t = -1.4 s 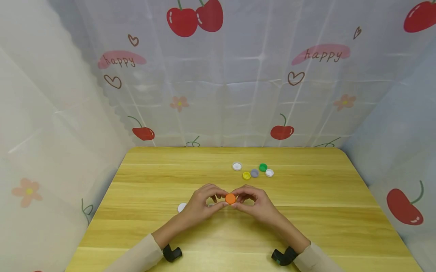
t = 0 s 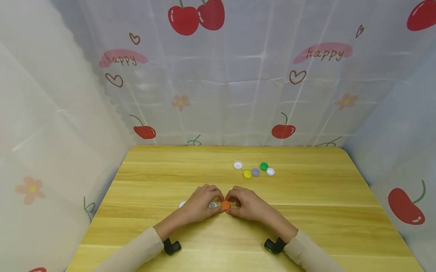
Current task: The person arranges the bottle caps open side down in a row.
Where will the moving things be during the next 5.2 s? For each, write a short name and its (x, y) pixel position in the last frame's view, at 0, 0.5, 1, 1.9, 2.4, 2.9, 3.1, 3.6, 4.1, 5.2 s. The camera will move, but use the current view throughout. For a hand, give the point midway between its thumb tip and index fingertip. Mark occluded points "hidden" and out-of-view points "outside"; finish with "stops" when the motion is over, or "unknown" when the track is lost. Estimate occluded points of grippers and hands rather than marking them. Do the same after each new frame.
large white bottle cap: (238, 165) (238, 165) (238, 165) (238, 166) (238, 170) (236, 179) (236, 182) (239, 188) (238, 190) (235, 193)
left hand: (226, 206) (228, 188) (236, 167) (237, 166) (237, 171) (234, 181) (234, 184) (235, 190) (235, 193) (231, 195)
right hand: (228, 207) (236, 188) (241, 167) (240, 167) (239, 172) (238, 180) (238, 184) (241, 190) stops

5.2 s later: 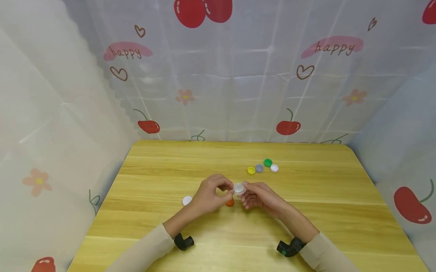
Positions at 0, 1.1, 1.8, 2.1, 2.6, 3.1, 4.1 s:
large white bottle cap: (239, 189) (240, 190) (242, 200) stops
left hand: (235, 191) (240, 193) (243, 202) (243, 201) (243, 201) (247, 183) (250, 172)
right hand: (244, 189) (244, 193) (245, 203) (245, 202) (245, 203) (253, 181) (252, 173)

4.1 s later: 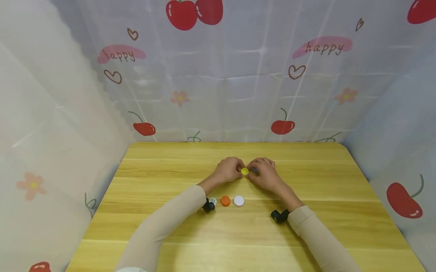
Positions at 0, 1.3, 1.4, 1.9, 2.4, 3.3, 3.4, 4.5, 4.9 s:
yellow printed bottle cap: (245, 172) (244, 184) (244, 185) (243, 190) (240, 194) (237, 188) (238, 188) (239, 191) (239, 193)
left hand: (246, 172) (245, 186) (245, 187) (242, 189) (238, 196) (235, 190) (236, 190) (240, 193) (239, 195)
right hand: (248, 173) (249, 186) (249, 187) (247, 192) (244, 195) (244, 190) (243, 190) (244, 192) (242, 194)

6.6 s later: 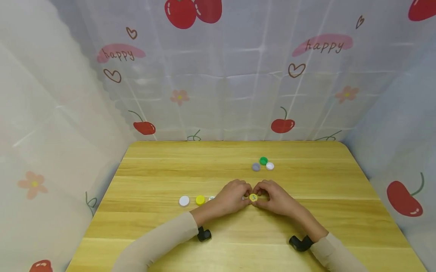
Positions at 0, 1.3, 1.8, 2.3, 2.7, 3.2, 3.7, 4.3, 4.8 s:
lavender bottle cap: (256, 167) (255, 168) (256, 170) (255, 171) (252, 174) (245, 184) (243, 188) stops
left hand: (253, 199) (256, 167) (257, 169) (255, 171) (253, 175) (245, 186) (242, 190) (240, 194) (239, 193)
right hand: (255, 200) (260, 170) (258, 171) (258, 172) (255, 177) (250, 187) (247, 191) (247, 193) (247, 190)

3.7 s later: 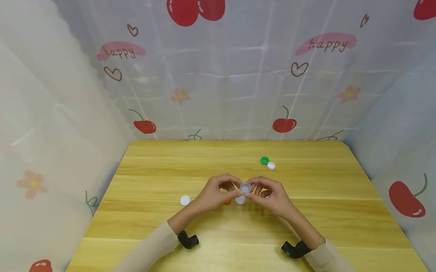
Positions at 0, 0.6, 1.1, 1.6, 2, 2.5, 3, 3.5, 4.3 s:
lavender bottle cap: (245, 188) (244, 192) (243, 190) (244, 196) (244, 198) (246, 194) (243, 195) (250, 198) (266, 198)
left hand: (244, 190) (242, 194) (241, 193) (242, 197) (243, 199) (241, 196) (243, 198) (251, 199) (267, 200)
right hand: (249, 191) (248, 193) (249, 190) (250, 197) (249, 199) (249, 196) (246, 199) (254, 201) (267, 200)

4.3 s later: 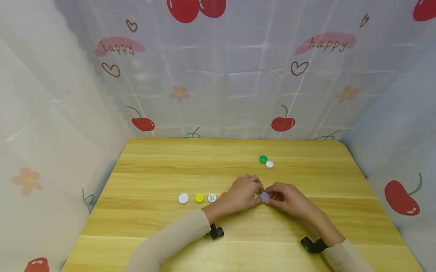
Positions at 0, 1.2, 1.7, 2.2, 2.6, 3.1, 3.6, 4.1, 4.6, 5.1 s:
small white bottle cap: (269, 164) (269, 164) (269, 167) (267, 168) (266, 168) (260, 174) (250, 188) (250, 189) (249, 192) (243, 187)
left hand: (266, 198) (265, 170) (267, 168) (267, 169) (267, 170) (260, 175) (250, 189) (247, 189) (245, 193) (241, 190)
right hand: (266, 198) (273, 169) (270, 169) (268, 170) (268, 170) (263, 177) (254, 191) (254, 193) (252, 195) (251, 188)

